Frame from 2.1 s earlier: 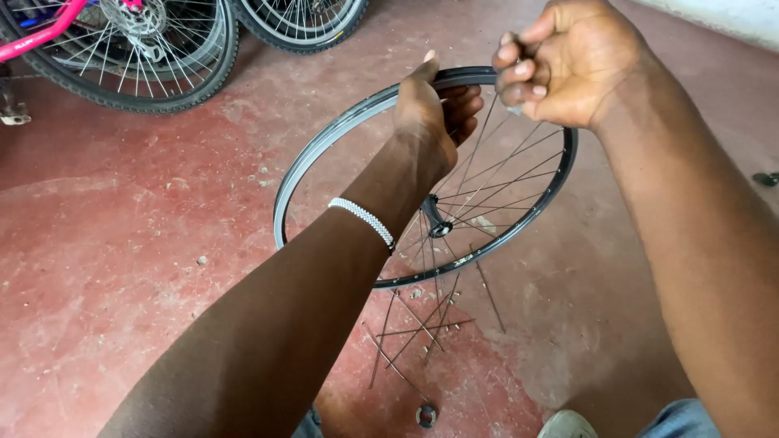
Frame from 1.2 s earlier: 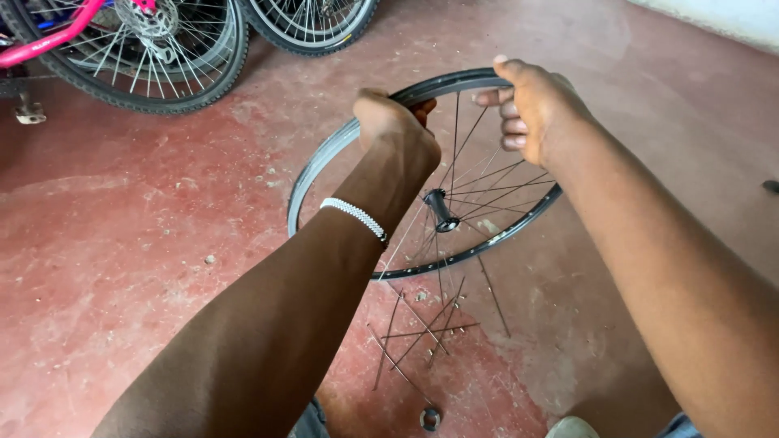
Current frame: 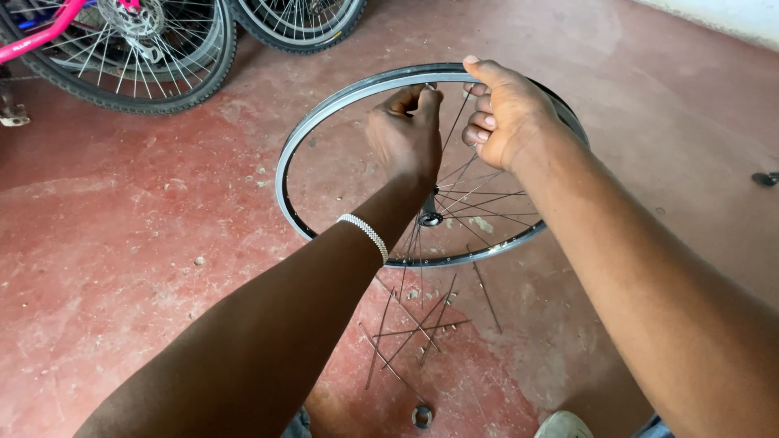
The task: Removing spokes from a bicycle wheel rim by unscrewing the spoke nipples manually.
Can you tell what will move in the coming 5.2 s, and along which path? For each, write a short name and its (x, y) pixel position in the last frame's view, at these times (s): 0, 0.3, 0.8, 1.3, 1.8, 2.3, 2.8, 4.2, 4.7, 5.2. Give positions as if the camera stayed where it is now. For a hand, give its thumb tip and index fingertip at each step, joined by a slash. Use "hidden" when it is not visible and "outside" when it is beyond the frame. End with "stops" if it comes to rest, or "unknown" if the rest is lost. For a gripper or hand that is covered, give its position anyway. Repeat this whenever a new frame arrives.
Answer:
left hand: (430, 94)/(434, 98) (429, 90)/(437, 98) (420, 88)/(421, 95) (422, 92)/(435, 106) (428, 89)/(430, 99) (428, 89)/(440, 98) (431, 90)/(431, 105) (427, 85)/(417, 96) (426, 88)/(440, 93) (424, 85)/(421, 85)

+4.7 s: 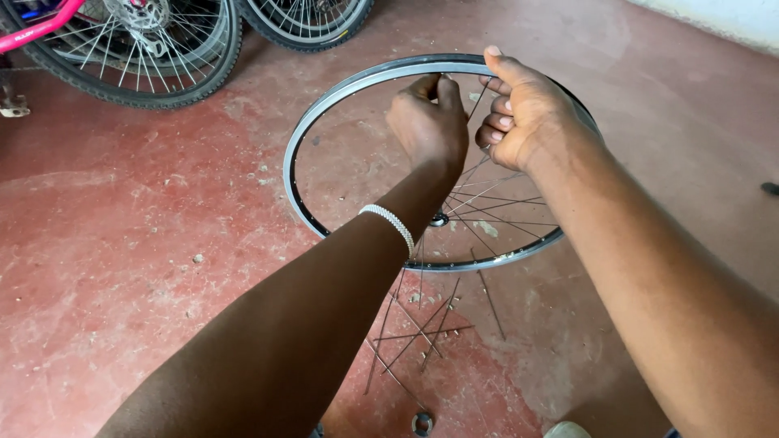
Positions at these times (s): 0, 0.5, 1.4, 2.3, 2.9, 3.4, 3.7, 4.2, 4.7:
black and silver spoked bicycle wheel rim: (439, 212) (437, 210) (439, 207) (441, 209) (442, 210) (446, 207) (455, 208) (469, 210) (467, 212)
left hand: (443, 85)/(457, 91) (440, 83)/(437, 83) (438, 81)/(453, 89) (435, 83)/(440, 86) (436, 79)/(450, 85) (433, 58)/(458, 65) (459, 56)/(490, 71) (469, 60)/(508, 78) (472, 66)/(513, 81)
right hand: (498, 48)/(490, 76) (491, 48)/(487, 77) (497, 46)/(489, 77) (491, 48)/(486, 78) (491, 47)/(485, 77) (507, 53)/(493, 88) (481, 47)/(488, 55) (520, 60)/(534, 59) (530, 55)/(528, 69)

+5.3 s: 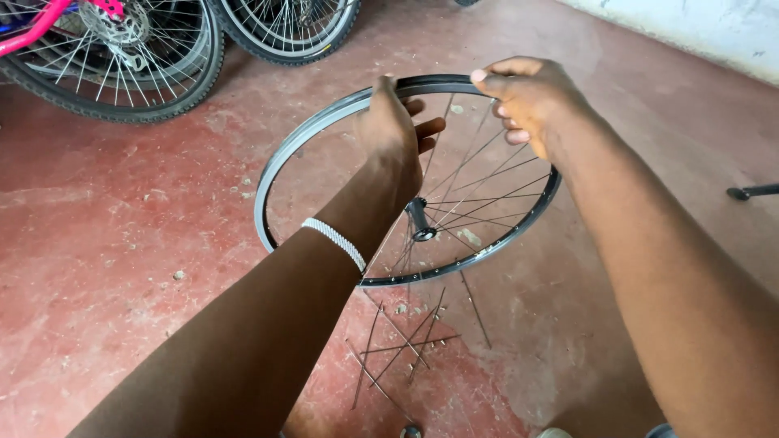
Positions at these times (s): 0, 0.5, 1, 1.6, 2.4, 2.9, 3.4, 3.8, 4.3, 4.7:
black and silver spoked bicycle wheel rim: (419, 219) (412, 226) (412, 227) (423, 227) (407, 233) (409, 233) (412, 221) stops
left hand: (383, 82)/(413, 96) (449, 112)/(408, 106) (430, 101)/(441, 109) (438, 109)/(447, 117) (412, 102)/(403, 107) (421, 108)/(421, 109) (402, 109)/(399, 107) (413, 103)/(414, 103) (412, 103)/(406, 116) (413, 103)/(409, 92)
right hand: (476, 79)/(479, 75) (448, 81)/(452, 75) (452, 79)/(455, 75) (462, 73)/(452, 71) (436, 78)/(439, 89) (452, 79)/(459, 96) (440, 81)/(447, 88) (454, 81)/(455, 96) (451, 79)/(450, 90) (457, 75)/(454, 85)

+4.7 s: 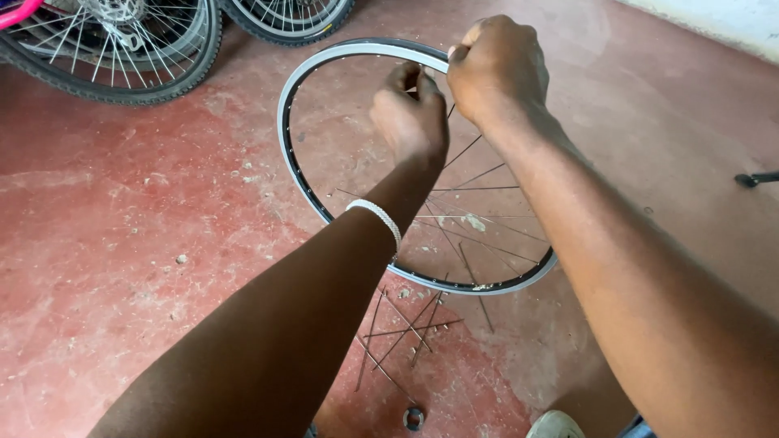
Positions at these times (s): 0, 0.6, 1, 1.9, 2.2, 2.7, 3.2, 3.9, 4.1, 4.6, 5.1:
black and silver spoked bicycle wheel rim: (417, 202) (411, 205) (417, 200) (418, 200) (418, 202) (419, 202) (423, 203) (427, 205) (426, 205) (427, 203) (437, 206)
left hand: (422, 80)/(417, 69) (422, 78)/(419, 86) (426, 79)/(436, 81) (425, 76)/(433, 95) (424, 76)/(424, 83) (420, 80)/(421, 75) (430, 89)/(426, 82) (425, 82)/(416, 77) (427, 76)/(423, 73) (419, 45)/(433, 60) (449, 60)/(470, 65)
right hand: (468, 51)/(465, 62) (471, 53)/(467, 69) (473, 54)/(472, 72) (471, 52)/(474, 74) (469, 53)/(474, 70) (469, 56)/(472, 78) (466, 58)/(470, 78) (469, 56)/(469, 80) (470, 57)/(469, 79) (476, 56)/(480, 65) (493, 59)/(512, 49)

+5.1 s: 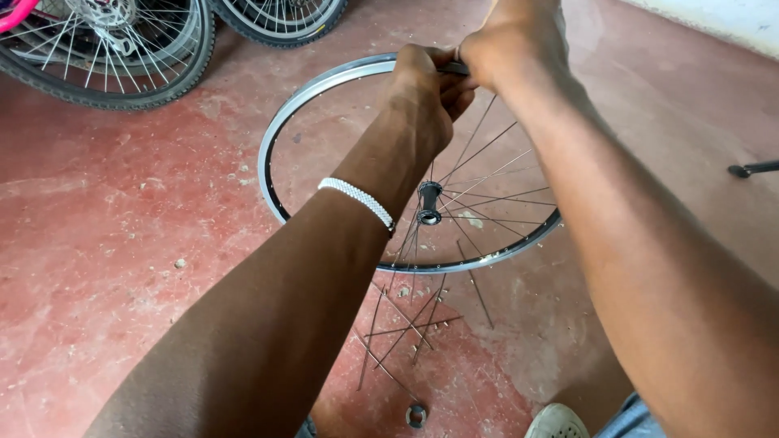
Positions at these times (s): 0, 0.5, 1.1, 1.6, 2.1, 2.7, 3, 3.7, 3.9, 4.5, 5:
black and silver spoked bicycle wheel rim: (430, 202) (443, 212) (445, 215) (441, 216) (420, 201) (402, 201) (401, 199) (393, 202) stops
left hand: (437, 55)/(457, 59) (458, 69)/(484, 69) (458, 70)/(487, 72) (453, 77)/(479, 72) (394, 56)/(423, 58) (395, 56)/(390, 77) (412, 85)/(425, 83) (405, 94)/(411, 99) (401, 87)/(408, 107) (405, 80)/(408, 87) (395, 78)/(397, 82)
right hand: (481, 53)/(499, 42) (486, 64)/(496, 71) (491, 64)/(504, 69) (491, 66)/(503, 74) (510, 45)/(484, 47) (468, 67)/(478, 81) (471, 65)/(479, 81) (450, 60)/(463, 84) (446, 60)/(459, 84) (456, 63)/(479, 99) (455, 60)/(470, 101)

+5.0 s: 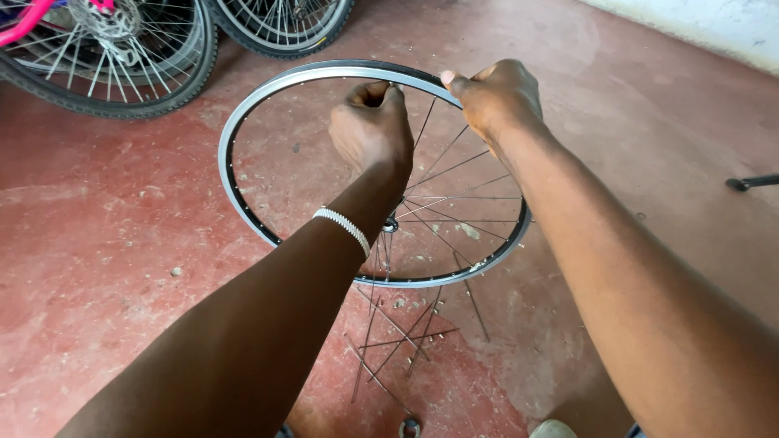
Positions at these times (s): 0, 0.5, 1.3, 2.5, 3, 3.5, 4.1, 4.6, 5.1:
black and silver spoked bicycle wheel rim: (389, 217) (389, 217) (399, 224) (421, 220) (420, 216) (418, 218) (420, 214) stops
left hand: (393, 94)/(395, 98) (394, 96)/(392, 86) (411, 96)/(404, 106) (411, 101)/(410, 105) (414, 93)/(416, 92) (410, 94)/(410, 103) (409, 94)/(414, 89) (410, 93)/(406, 99) (413, 95)/(425, 101)
right hand: (451, 76)/(467, 116) (460, 84)/(476, 113) (474, 79)/(485, 97) (472, 68)/(496, 77) (482, 62)/(501, 85) (474, 63)/(496, 77) (479, 61)/(498, 76) (473, 63)/(491, 75) (483, 61)/(504, 71)

